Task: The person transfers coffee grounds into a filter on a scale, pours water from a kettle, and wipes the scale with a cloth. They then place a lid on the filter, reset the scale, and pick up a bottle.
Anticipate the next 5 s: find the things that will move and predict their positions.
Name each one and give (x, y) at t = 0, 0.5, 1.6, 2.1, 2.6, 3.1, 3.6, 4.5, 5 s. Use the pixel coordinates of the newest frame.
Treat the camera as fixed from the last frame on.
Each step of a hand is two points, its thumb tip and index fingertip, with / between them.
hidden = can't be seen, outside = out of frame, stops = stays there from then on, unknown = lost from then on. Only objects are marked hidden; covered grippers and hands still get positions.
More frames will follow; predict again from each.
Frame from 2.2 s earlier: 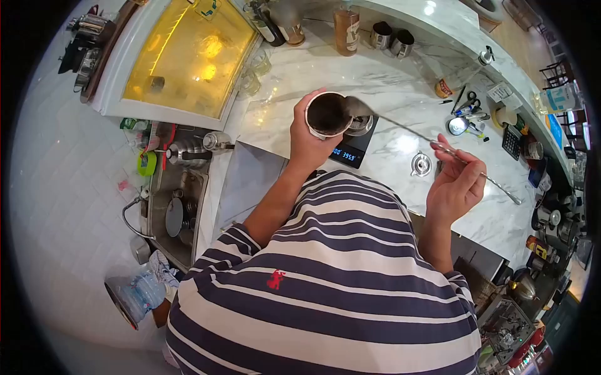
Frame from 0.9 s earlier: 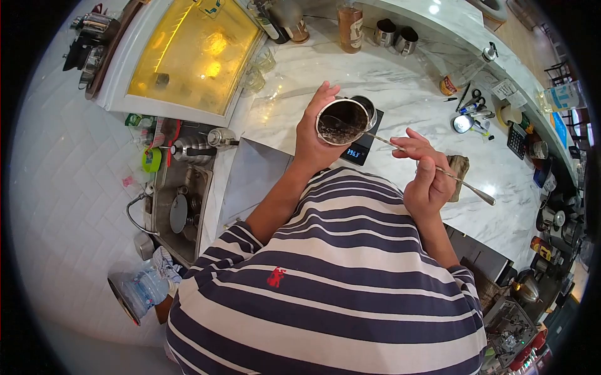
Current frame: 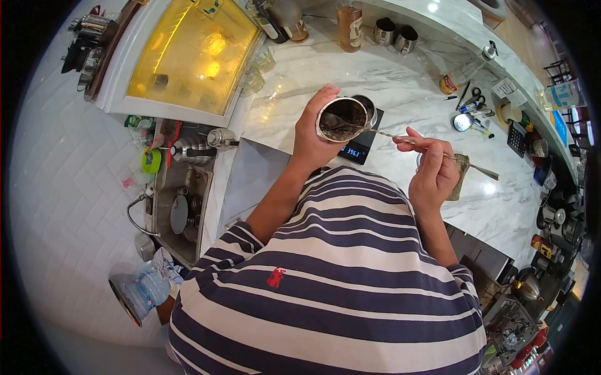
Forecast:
white paper cup of coffee grounds: (342, 120) (343, 121) (338, 115) (335, 112) (314, 104) (301, 106) (308, 108) (331, 120) (334, 120)
long metal bar spoon: (413, 143) (421, 140) (410, 156) (407, 142) (422, 132) (418, 136) (423, 138) (402, 149) (401, 151)
left hand: (353, 133)/(335, 95) (351, 134)/(335, 95) (353, 125)/(323, 90) (349, 120)/(316, 90) (333, 115)/(295, 89) (319, 114)/(283, 94) (324, 118)/(291, 96) (343, 132)/(319, 96) (348, 128)/(319, 95)
right hand: (434, 142)/(411, 137) (447, 141)/(428, 136) (427, 159)/(407, 154) (438, 144)/(415, 140) (465, 143)/(443, 137) (435, 139)/(419, 132) (441, 143)/(425, 135) (413, 149)/(397, 146) (408, 152)/(394, 149)

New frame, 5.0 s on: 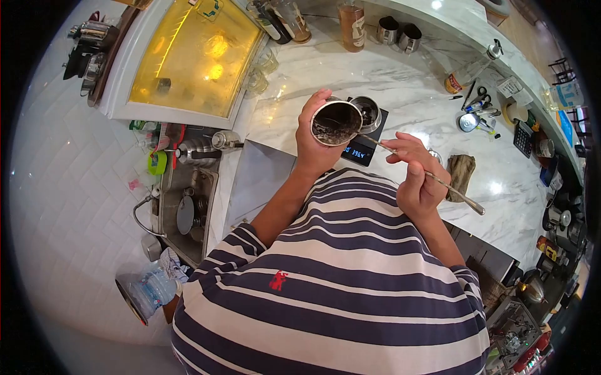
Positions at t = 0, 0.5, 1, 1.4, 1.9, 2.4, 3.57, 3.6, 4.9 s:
white paper cup of coffee grounds: (336, 123) (337, 121) (342, 127) (347, 131) (351, 128) (344, 125) (309, 98) (309, 97) (323, 57)
long metal bar spoon: (404, 157) (406, 155) (409, 158) (412, 163) (425, 152) (424, 124) (409, 138) (411, 138) (342, 33)
left hand: (351, 131)/(321, 98) (353, 130)/(320, 98) (359, 142)/(339, 100) (362, 143)/(344, 105) (360, 140)/(349, 104) (352, 141)/(342, 104) (318, 115)/(306, 82) (318, 115)/(306, 82) (330, 66)/(317, 48)
right hand: (411, 157)/(397, 154) (415, 154)/(397, 147) (400, 166)/(399, 156) (403, 167)/(400, 162) (426, 145)/(408, 149) (466, 125)/(448, 125) (424, 149)/(414, 140) (427, 151)/(416, 141) (336, 24)/(343, 30)

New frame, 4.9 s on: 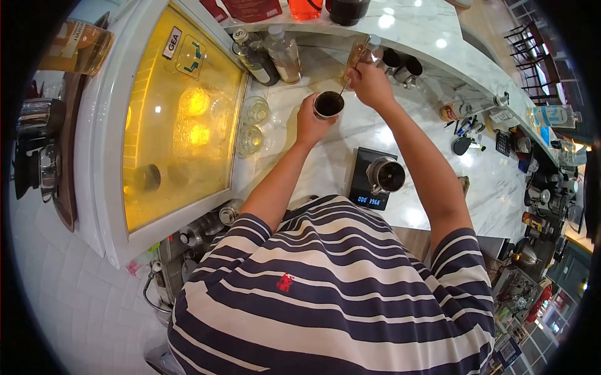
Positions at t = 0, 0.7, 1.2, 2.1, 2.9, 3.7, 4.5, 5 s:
long metal bar spoon: (349, 78) (343, 67) (337, 75) stops
small steel kettle: (231, 214) (231, 214) (231, 214) (231, 214) (231, 214) (239, 213) (417, 229) (427, 200)
left hand: (336, 115)/(318, 94) (323, 122)/(307, 100) (311, 161)/(301, 140) (336, 214)/(330, 198) (260, 260)/(246, 256) (253, 258)/(238, 256) (288, 233)/(278, 223) (321, 194)/(310, 179)
right hand: (347, 70)/(352, 75) (348, 75)/(354, 79) (429, 141)/(426, 142) (399, 216)/(398, 211) (269, 226)/(276, 215) (244, 206)/(251, 214) (433, 220)/(440, 227) (437, 185)/(449, 190)

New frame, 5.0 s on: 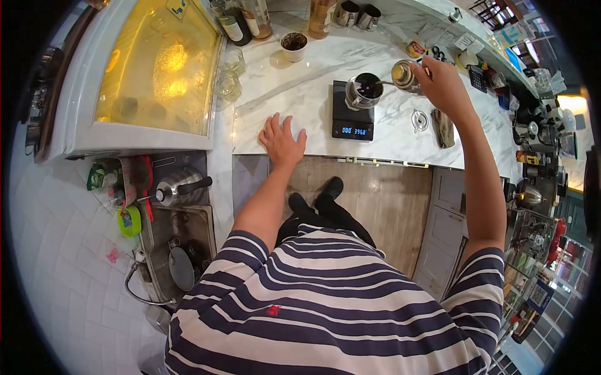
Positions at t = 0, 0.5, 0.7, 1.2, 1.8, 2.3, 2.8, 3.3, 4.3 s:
small steel kettle: (407, 76) (400, 68) (404, 62) (411, 59) (406, 57) (413, 73) (379, 145) (251, 168) (217, 153)
right hand: (412, 64)/(426, 74) (402, 53)/(415, 60) (406, 49)/(419, 55) (413, 43)/(427, 50) (406, 41)/(419, 45) (423, 58)/(429, 71) (402, 141)/(395, 152) (262, 166)/(267, 170) (224, 153)/(228, 152)

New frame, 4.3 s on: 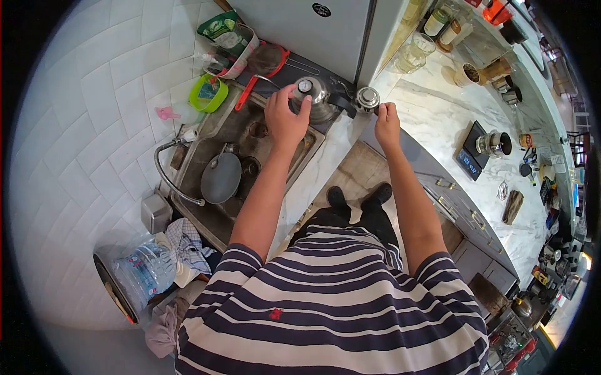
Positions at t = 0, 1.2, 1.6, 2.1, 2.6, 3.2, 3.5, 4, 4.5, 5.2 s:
large ribbed steel gooseneck kettle: (311, 97) (314, 98) (315, 99) (314, 101) (317, 102) (337, 137) (385, 179) (468, 214) (500, 213) (502, 209)
left hand: (309, 99)/(296, 87) (307, 98)/(303, 76) (304, 165)/(289, 147) (299, 178)/(287, 161) (300, 185)/(287, 169) (306, 194)/(296, 179) (328, 194)/(326, 183) (402, 177)/(404, 166) (443, 155)/(443, 145) (443, 140)/(446, 129)
right hand: (380, 104)/(380, 106) (327, 95)/(338, 94) (319, 91)/(334, 109) (319, 101)/(328, 116) (323, 99)/(327, 115) (360, 141)/(356, 158) (413, 192)/(407, 205) (490, 232)/(482, 241) (521, 227)/(513, 238) (524, 224)/(517, 233)

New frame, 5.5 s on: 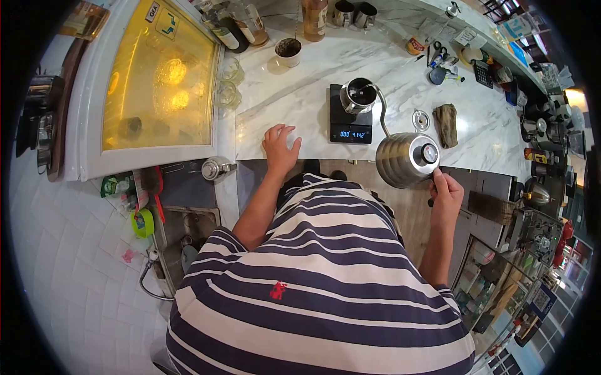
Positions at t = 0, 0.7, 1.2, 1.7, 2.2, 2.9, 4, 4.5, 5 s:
large ribbed steel gooseneck kettle: (408, 160) (411, 160) (408, 157) (404, 158) (398, 155) (407, 147) (395, 131) stops
right hand: (437, 169)/(431, 187) (439, 172)/(432, 188) (434, 167)/(430, 186) (436, 169)/(424, 182) (430, 167)/(421, 181) (433, 159)/(423, 168) (422, 142)/(413, 153) (435, 121)/(449, 111) (443, 136)/(454, 126)

